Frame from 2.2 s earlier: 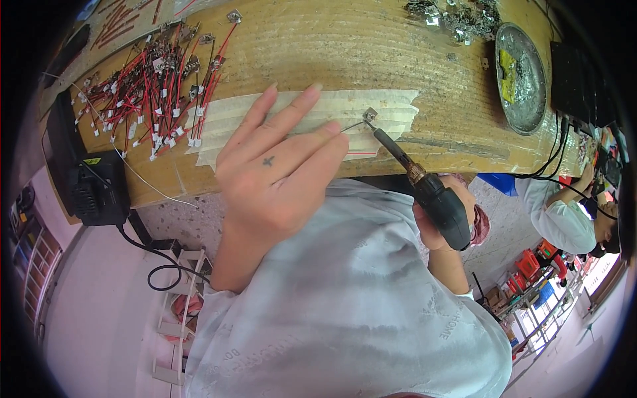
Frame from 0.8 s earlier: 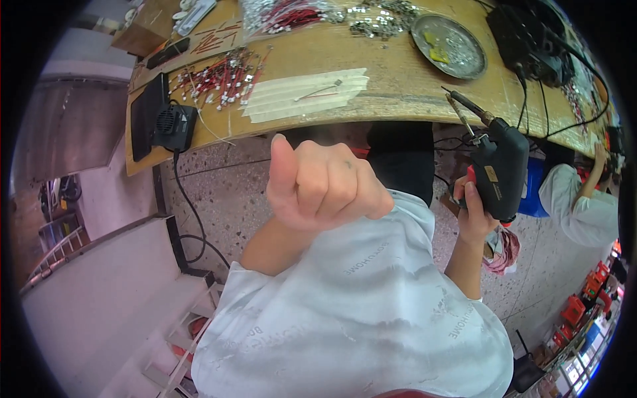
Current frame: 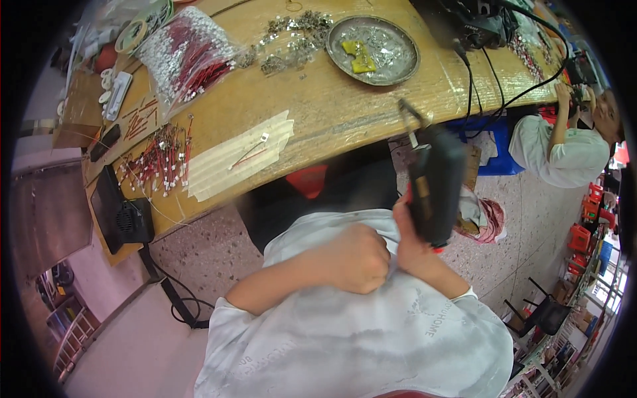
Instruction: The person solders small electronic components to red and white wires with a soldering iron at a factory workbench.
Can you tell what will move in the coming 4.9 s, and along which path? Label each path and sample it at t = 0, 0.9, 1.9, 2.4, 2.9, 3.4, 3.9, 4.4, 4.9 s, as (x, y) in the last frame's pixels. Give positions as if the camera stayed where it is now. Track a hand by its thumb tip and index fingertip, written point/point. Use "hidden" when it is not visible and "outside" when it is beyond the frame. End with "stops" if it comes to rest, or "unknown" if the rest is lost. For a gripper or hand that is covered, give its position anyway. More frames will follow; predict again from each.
black soldering gun with red trigger: (436, 179) (442, 207) (507, 104) (506, 116) (502, 113) (487, 119) (408, 128) (498, 117) (496, 57)
red and black lead with soldered component: (251, 152) (251, 152) (259, 153) (255, 151) (193, 139) (200, 140) stops
left hand: (379, 277)/(363, 275) (389, 275)/(380, 273) (243, 170)/(237, 163) (235, 165)/(230, 160) (186, 163)/(180, 162) (278, 163)/(277, 152) (333, 176)/(342, 158) (253, 179)/(233, 202) (204, 165)/(207, 186)
right hand: (393, 207)/(405, 193) (387, 223)/(385, 210) (482, 113)/(471, 91) (478, 125)/(475, 102) (470, 125)/(464, 107) (435, 136)/(446, 116) (339, 208)/(364, 159) (463, 141)/(457, 104) (494, 85)/(466, 52)

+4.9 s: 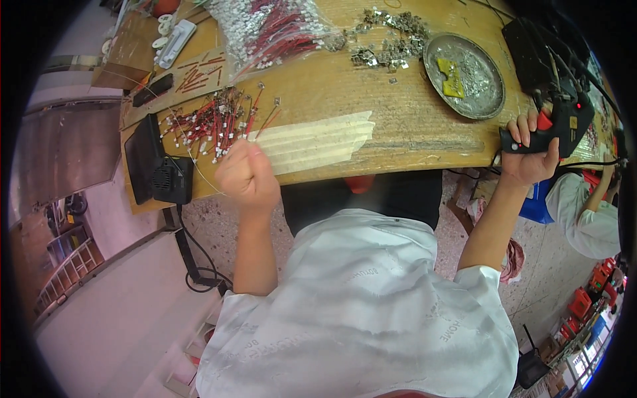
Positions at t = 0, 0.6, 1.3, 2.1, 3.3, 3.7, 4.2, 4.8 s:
black soldering gun with red trigger: (567, 121) (563, 116) (561, 117) (560, 110) (558, 108) (557, 109) (557, 105) (550, 103)
small square metal component: hidden hidden hidden (375, 68) (340, 132) stops
left hand: (265, 143)/(263, 165) (267, 123)/(258, 137) (390, 83)/(394, 77) (368, 81)/(370, 74) (282, 124)/(278, 122) (282, 121)/(279, 124) (288, 115)/(284, 117) (265, 71)/(259, 73)
right hand: (558, 148)/(543, 106) (556, 143)/(538, 104) (552, 136)/(536, 102) (550, 127)/(535, 99) (552, 127)/(534, 98) (549, 127)/(533, 98) (545, 123)/(530, 95) (537, 117)/(527, 94)

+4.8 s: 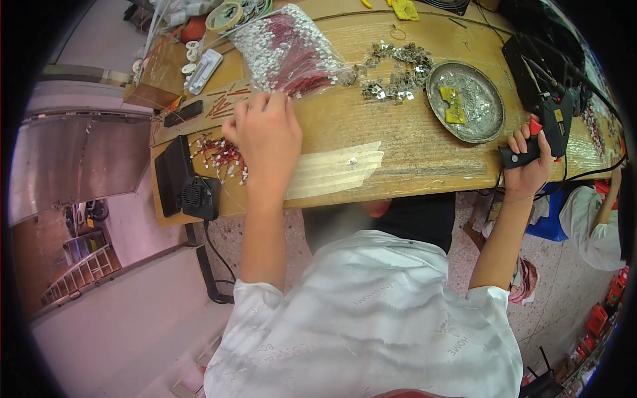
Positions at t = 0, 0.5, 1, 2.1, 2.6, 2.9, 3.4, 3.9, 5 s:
black soldering gun with red trigger: (553, 119) (574, 175) (501, 163) (477, 167) (442, 169) (454, 180) (444, 132) (419, 119) (443, 242)
red and black lead with white connector: hidden (373, 163) (430, 195) (401, 201) (384, 209) (339, 172) stops
left hand: (288, 104)/(283, 105) (357, 186)/(368, 182) (410, 212)/(415, 209) (395, 209)/(402, 197) (374, 209)/(368, 208) (328, 179)/(327, 179) (323, 182)/(324, 180) (325, 180)/(325, 182) (327, 187)/(331, 179)
right hand: (541, 136)/(531, 113) (533, 180)/(540, 147) (434, 193)/(457, 156) (414, 207)/(433, 169) (389, 209)/(403, 180) (408, 216)/(415, 207) (411, 188)/(403, 141) (388, 159)/(384, 125) (413, 260)/(417, 235)

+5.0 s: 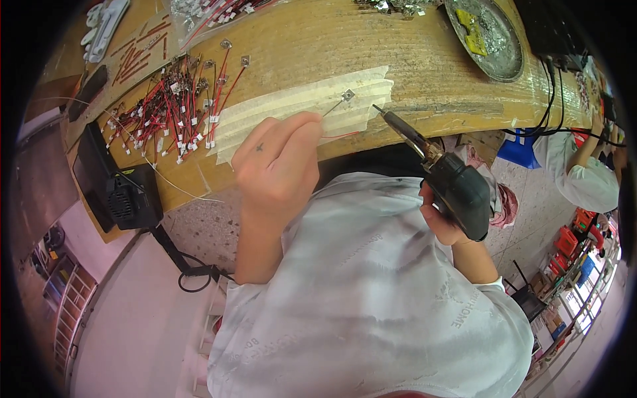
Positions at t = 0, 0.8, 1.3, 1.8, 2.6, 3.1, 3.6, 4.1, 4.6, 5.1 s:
black soldering gun with red trigger: (455, 187) (433, 171) stops
right hand: (421, 207)/(424, 180) (415, 184)/(417, 165) stops

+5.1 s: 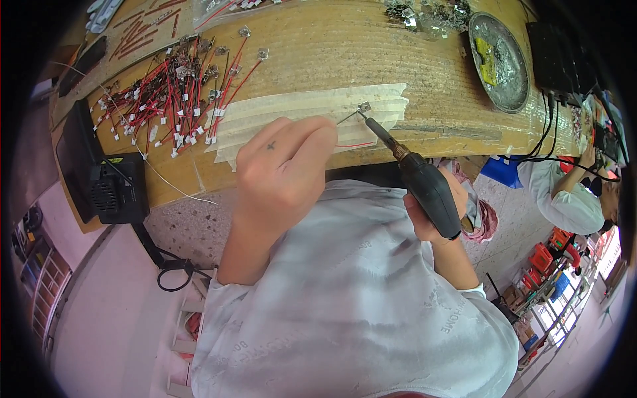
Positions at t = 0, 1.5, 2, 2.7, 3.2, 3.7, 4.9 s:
right hand: (411, 195)/(413, 179) (409, 199)/(410, 182) (409, 199)/(409, 183) (409, 204)/(411, 186) (406, 207)/(412, 185) (406, 210)/(412, 185) (403, 214)/(409, 185)

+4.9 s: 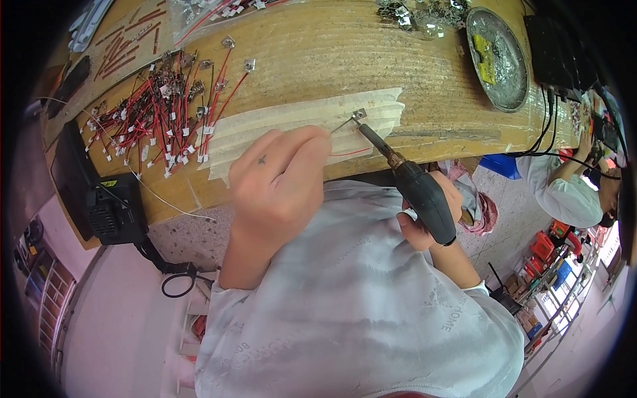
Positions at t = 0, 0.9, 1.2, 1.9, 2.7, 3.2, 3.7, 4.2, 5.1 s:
black soldering gun with red trigger: (422, 195) (421, 199) (422, 201) (488, 198) (501, 196) (533, 182) (567, 143) (569, 139) (568, 134)
small square metal component: (359, 114) (359, 114) (359, 114) (359, 113) (361, 114) (363, 113) (255, 67) (255, 67) hidden
red and black lead with white connector: (335, 131) (337, 127) (336, 126) (346, 135) (361, 151) (361, 150) (257, 117) (257, 117) hidden
left hand: (308, 152)/(320, 139) (311, 147)/(322, 135) (311, 148)/(321, 136) (310, 145)/(319, 138) (311, 132)/(314, 134) (307, 131)/(310, 132) (208, 121)/(191, 110) (292, 96)/(282, 99) (365, 6)/outside
right hand: (402, 217)/(408, 189) (401, 215)/(408, 195) (401, 216)/(409, 197) (443, 237)/(440, 179) (463, 223)/(462, 169) (501, 198)/(498, 152) (546, 150)/(542, 116) (549, 147)/(544, 112) (549, 145)/(541, 106)

